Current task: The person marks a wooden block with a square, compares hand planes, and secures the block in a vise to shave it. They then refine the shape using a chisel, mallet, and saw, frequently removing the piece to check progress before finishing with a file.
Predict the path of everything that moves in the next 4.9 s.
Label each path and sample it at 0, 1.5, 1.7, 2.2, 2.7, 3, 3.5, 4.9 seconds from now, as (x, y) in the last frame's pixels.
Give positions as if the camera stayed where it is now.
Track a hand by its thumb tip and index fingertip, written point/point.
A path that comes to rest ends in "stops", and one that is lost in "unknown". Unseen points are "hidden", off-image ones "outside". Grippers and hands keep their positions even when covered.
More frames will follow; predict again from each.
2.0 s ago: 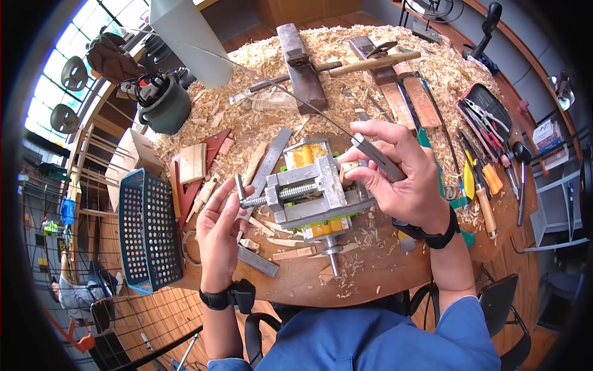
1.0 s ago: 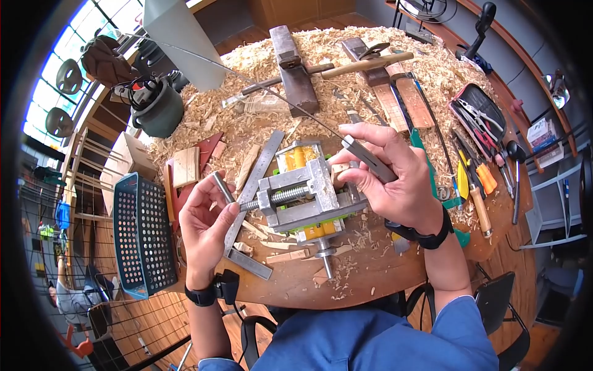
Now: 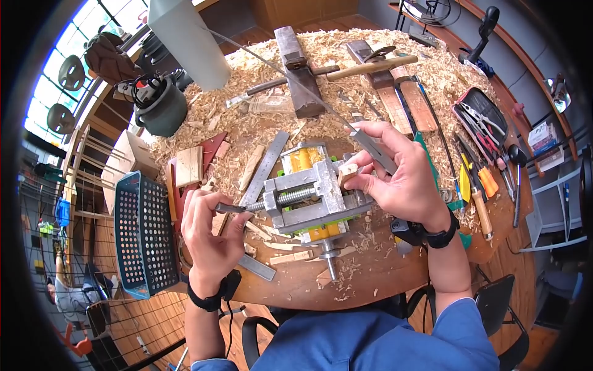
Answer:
slim hand saw with grey handle: (350, 128) (345, 135) (345, 133) (344, 128) (345, 125) (346, 126) (344, 126) (362, 202)
metal vise with crank handle: (306, 198) (310, 196) (311, 195) (308, 193) (308, 195) (307, 195) (306, 194) (329, 201)
left hand: (244, 212)/(227, 204) (217, 191)/(251, 210) (201, 188)/(250, 194) (226, 201)/(252, 203) (253, 192)/(253, 218) (246, 203)/(252, 217) (248, 227)/(256, 224) (333, 175)/(327, 164)
right hand: (350, 178)/(348, 129) (356, 181)/(353, 143) (359, 179)/(353, 144) (356, 172)/(348, 142) (353, 176)/(347, 144) (356, 176)/(348, 145) (350, 173)/(345, 142) (382, 244)/(370, 201)

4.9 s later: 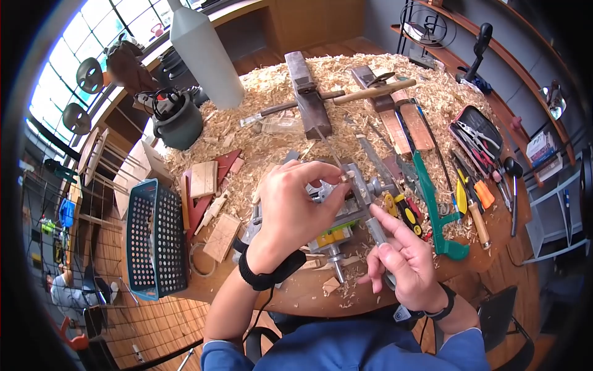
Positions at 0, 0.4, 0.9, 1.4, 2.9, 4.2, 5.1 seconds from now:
slim hand saw with grey handle: (365, 210) (366, 207) (368, 208) (370, 198) (361, 202) (365, 209) (369, 212)
right hand: (383, 245)/(372, 209) (381, 245)/(373, 208) (382, 234)/(370, 205) (378, 247)/(382, 200) (382, 265)/(375, 215) (378, 268)/(373, 224) (389, 261)/(382, 221)

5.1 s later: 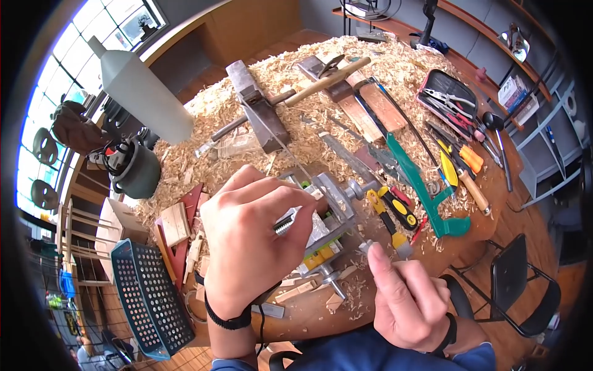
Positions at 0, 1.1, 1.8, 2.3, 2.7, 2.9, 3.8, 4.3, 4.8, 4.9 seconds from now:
slim hand saw with grey handle: (350, 231) (343, 207) (336, 209) (341, 209) (340, 210) (339, 211) (339, 208) (342, 213) (336, 212) (336, 213)
right hand: (388, 277)/(368, 243) (388, 241)/(361, 216) (376, 267)/(357, 225) (377, 270)/(360, 222) (376, 271)/(361, 225) (375, 268)/(360, 226) (367, 277)/(356, 226) (373, 276)/(359, 223) (382, 270)/(354, 222) (381, 269)/(354, 222)

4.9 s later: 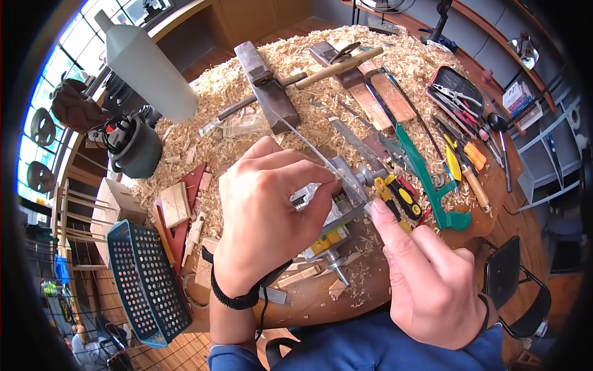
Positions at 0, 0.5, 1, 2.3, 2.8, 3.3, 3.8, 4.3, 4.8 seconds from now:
slim hand saw with grey handle: (359, 194) (357, 194) (356, 195) (393, 168) stops
wooden-handled chisel: (468, 172) (468, 172) (468, 172) (473, 167) (468, 171) (446, 223) (422, 253) (407, 293) (94, 217)
left hand: (317, 186)/(322, 180) (317, 186)/(322, 180) (317, 187)/(322, 181) (324, 188)/(330, 179) (325, 187)/(329, 182) (362, 184)/(351, 149) (363, 200)/(343, 187) (404, 309)/(425, 278) (75, 177)/(90, 132)
right hand: (397, 253)/(377, 204) (394, 254)/(375, 207) (390, 256)/(372, 210) (476, 181)/(475, 177) (483, 193)/(487, 186) (458, 270)/(440, 271) (458, 279)/(414, 295) (416, 320)/(399, 278) (408, 246)/(409, 243)

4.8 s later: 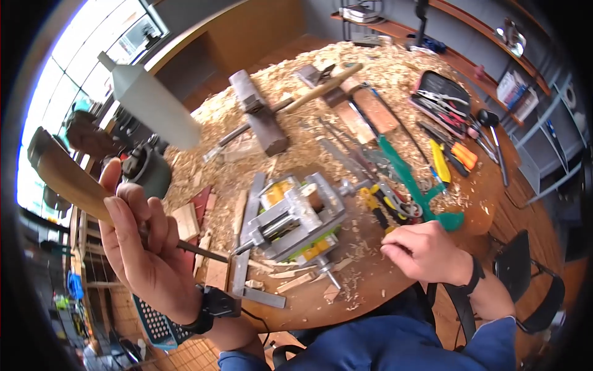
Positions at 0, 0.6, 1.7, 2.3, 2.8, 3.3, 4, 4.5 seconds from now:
wooden-handled chisel: (125, 221) (106, 274) (98, 298) (202, 61) (279, 74) (286, 74) (322, 74) (347, 77)
black rubber mallet: (495, 140) (495, 140) (495, 139) (500, 123) (483, 175) (485, 172) (493, 170) (523, 144)
left hand: (109, 196)/(115, 165) (72, 259)/(74, 270) (55, 279)/(65, 286) (139, 51)/outside (270, 27)/(300, 10) (296, 32)/(318, 37) (349, 43)/(347, 46) (381, 61)/(362, 56)
right hand: (387, 248)/(388, 246) (410, 238)/(416, 229) (504, 165)/(506, 156) (507, 151)/(498, 156) (497, 250)/(471, 267) (493, 246)/(473, 256) (498, 242)/(478, 253) (529, 222)/(501, 229)

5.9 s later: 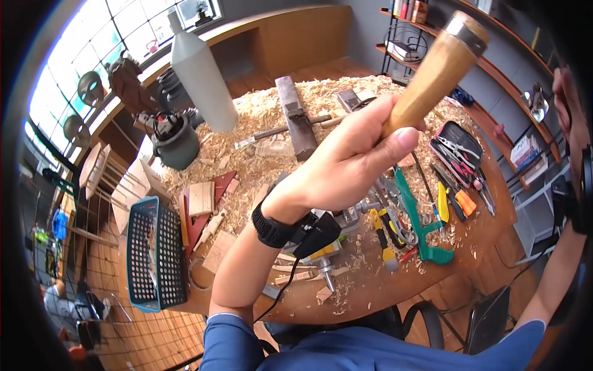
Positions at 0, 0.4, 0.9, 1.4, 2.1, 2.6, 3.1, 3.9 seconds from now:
wooden-handled chisel: (397, 125) (387, 123) (383, 122) (376, 118) (366, 111) (363, 114) (300, 113) (300, 122)
left hand: (416, 131)/(418, 126) (411, 129)/(404, 129) (407, 128)/(391, 131) unknown

